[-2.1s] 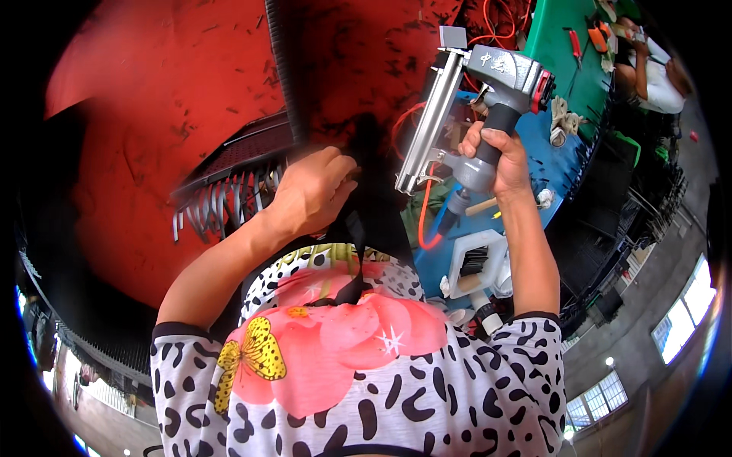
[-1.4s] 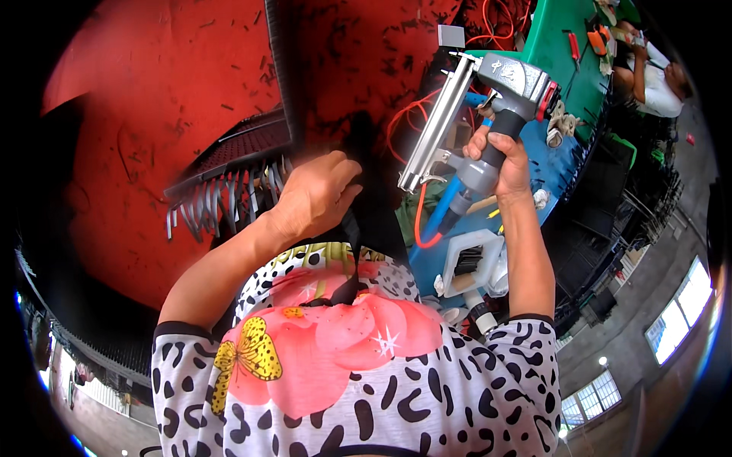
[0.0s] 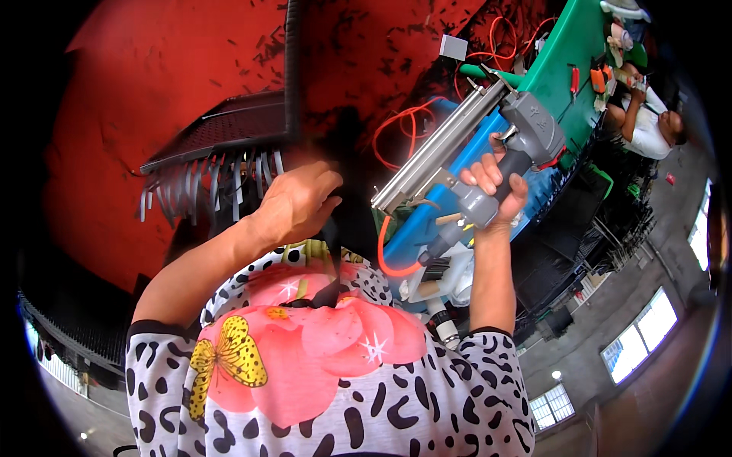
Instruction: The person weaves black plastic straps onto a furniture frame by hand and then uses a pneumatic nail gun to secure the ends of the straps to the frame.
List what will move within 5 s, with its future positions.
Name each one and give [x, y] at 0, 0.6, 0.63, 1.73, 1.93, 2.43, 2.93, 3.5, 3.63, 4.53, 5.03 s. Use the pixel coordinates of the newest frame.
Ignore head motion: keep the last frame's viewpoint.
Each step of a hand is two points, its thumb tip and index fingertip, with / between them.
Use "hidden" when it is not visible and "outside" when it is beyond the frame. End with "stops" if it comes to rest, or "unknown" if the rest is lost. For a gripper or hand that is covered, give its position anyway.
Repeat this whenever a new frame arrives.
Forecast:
grey pneumatic nail gun: [486, 162] [478, 162] [478, 161] [488, 154] [478, 150] [487, 155] [475, 149] [475, 144] [476, 147] [468, 144] [512, 187]
left hand: [332, 197]/[336, 180] [328, 194]/[332, 177] [328, 193]/[332, 177] [327, 194]/[331, 179] [327, 196]/[329, 179] [335, 200]/[338, 183] [336, 194]/[337, 180] [336, 194]/[339, 179] [337, 195]/[340, 181] [364, 213]/[378, 159] [422, 200]/[414, 175]
right hand: [519, 176]/[493, 133] [514, 183]/[493, 139] [514, 183]/[493, 139] [515, 190]/[488, 134] [508, 173]/[484, 129] [507, 174]/[487, 135] [485, 155]/[472, 137] [480, 148]/[472, 150] [481, 150]/[472, 152] [492, 147]/[473, 147] [485, 209]/[505, 171]

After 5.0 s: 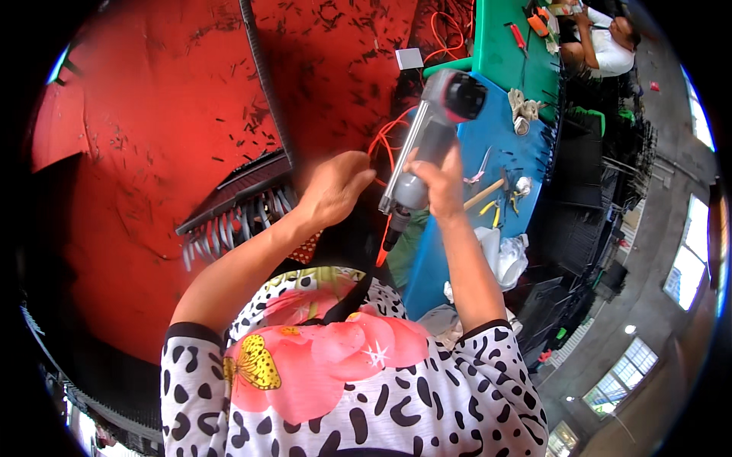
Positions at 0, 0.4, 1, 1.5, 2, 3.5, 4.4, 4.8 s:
grey pneumatic nail gun: [432, 135] [441, 111] [410, 164] [323, 145] [287, 213] [523, 169] [531, 162] [514, 167]
left hand: [371, 173]/[366, 162] [440, 122]/[434, 122] [406, 181]/[394, 172] [316, 157]/[312, 146] [283, 199]/[282, 194] [525, 158]/[522, 160] [536, 147]/[530, 149] [519, 150]/[513, 153]
right hand: [416, 159]/[424, 128] [431, 146]/[465, 111] [443, 186]/[434, 173] [378, 250]/[391, 224] [412, 234]/[415, 220] [516, 227]/[520, 235] [533, 231]/[532, 230] [528, 240]/[528, 240]

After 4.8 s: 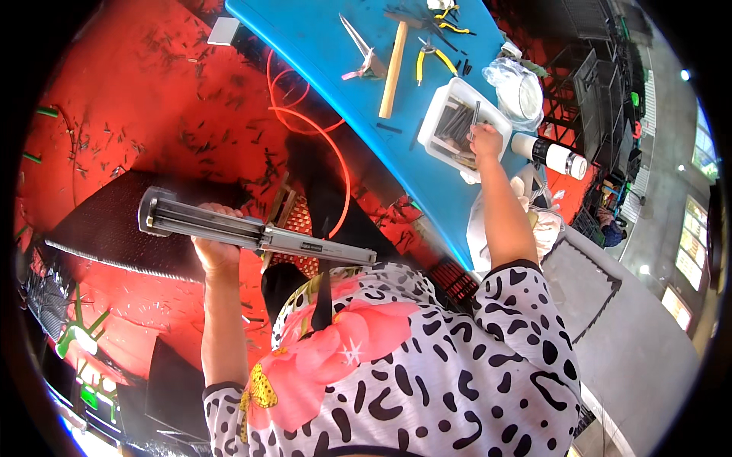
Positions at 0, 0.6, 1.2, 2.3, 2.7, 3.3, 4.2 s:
grey pneumatic nail gun: [229, 228] [193, 300] [185, 329] [181, 347] [161, 350] [156, 353] [139, 409]
strip of nails: [476, 117] [218, 314] [171, 368] hidden hidden hidden hidden
left hand: [204, 210]/[212, 210] [191, 298]/[186, 286] [189, 326]/[182, 316] [170, 351]/[176, 328] [178, 341]/[169, 344] [167, 355]/[156, 342] [144, 375]/[132, 358]
right hand: [470, 121]/[471, 120] [240, 318]/[227, 308] [181, 372]/[181, 365] [217, 337]/[210, 315] [270, 341]/[232, 300] [175, 400]/[112, 359] [152, 456]/[121, 439]

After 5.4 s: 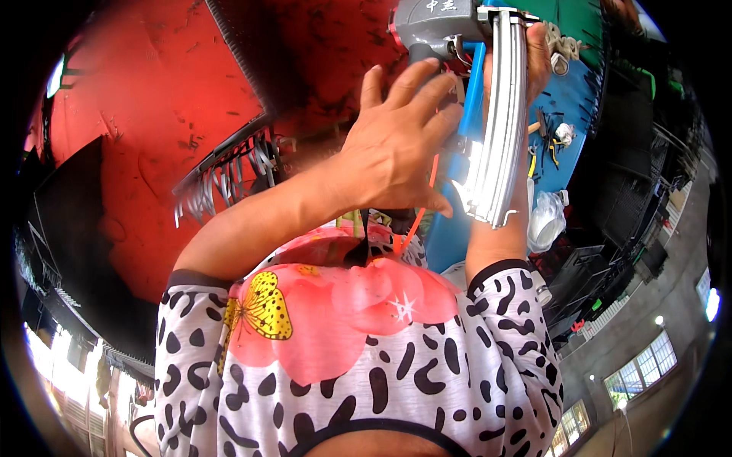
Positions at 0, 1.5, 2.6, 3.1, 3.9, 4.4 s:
grey pneumatic nail gun: [480, 80] [372, 127] [504, 120] [500, 110] [415, 98] [415, 98]
black woven furniture frame: [257, 109] [257, 109] [257, 109] [237, 126] [252, 119] [252, 122]
left hand: [444, 198]/[456, 105] [407, 186]/[379, 153] [173, 148]/[171, 139] [163, 141]/[172, 142] [186, 167]/[176, 153] [181, 170]/[171, 159]
right hand: [530, 34]/[504, 37] [452, 100]/[435, 98] [506, 126]/[522, 122] [501, 107]/[512, 107] [222, 130]/[213, 119] [207, 142]/[202, 139]

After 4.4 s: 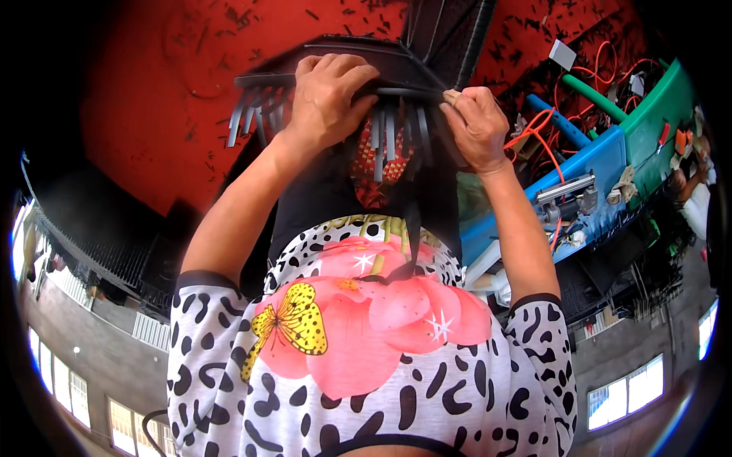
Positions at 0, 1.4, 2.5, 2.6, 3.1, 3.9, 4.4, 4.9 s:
left hand: [370, 93]/[373, 68] [374, 95]/[373, 85] [358, 89]/[363, 87] [362, 102]/[365, 93] [364, 106]/[363, 101] [360, 84]/[357, 71] [383, 84]/[387, 77] [388, 75]/[387, 69]
right hand: [446, 101]/[452, 97] [448, 95]/[448, 84] [449, 101]/[445, 89] [447, 99]/[444, 87] [444, 97]/[441, 86] [435, 107]/[436, 95] [435, 99]/[437, 86] [449, 110]/[450, 82]

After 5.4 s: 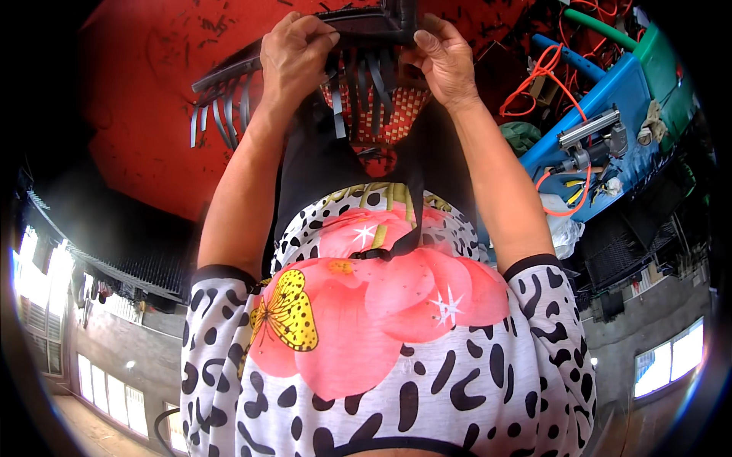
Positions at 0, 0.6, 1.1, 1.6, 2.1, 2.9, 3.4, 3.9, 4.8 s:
black woven furniture frame: [364, 25] [359, 29] [354, 27] [350, 35] [398, 36] [452, 28] [441, 41] [428, 90] [414, 100]
left hand: [332, 33]/[328, 28] [332, 40]/[330, 35] [332, 41]/[325, 40] [363, 44]/[363, 29] [408, 37]/[417, 26] [453, 26]/[468, 20] [425, 47]/[442, 40] [426, 90]/[432, 86] [415, 106]/[418, 103]
right hand: [421, 33]/[420, 16] [406, 47]/[420, 14] [399, 46]/[398, 28] [397, 47]/[398, 32] [428, 49]/[439, 23] [459, 54]/[467, 40] [454, 57]/[463, 43] [439, 91]/[449, 83] [431, 111]/[432, 110]

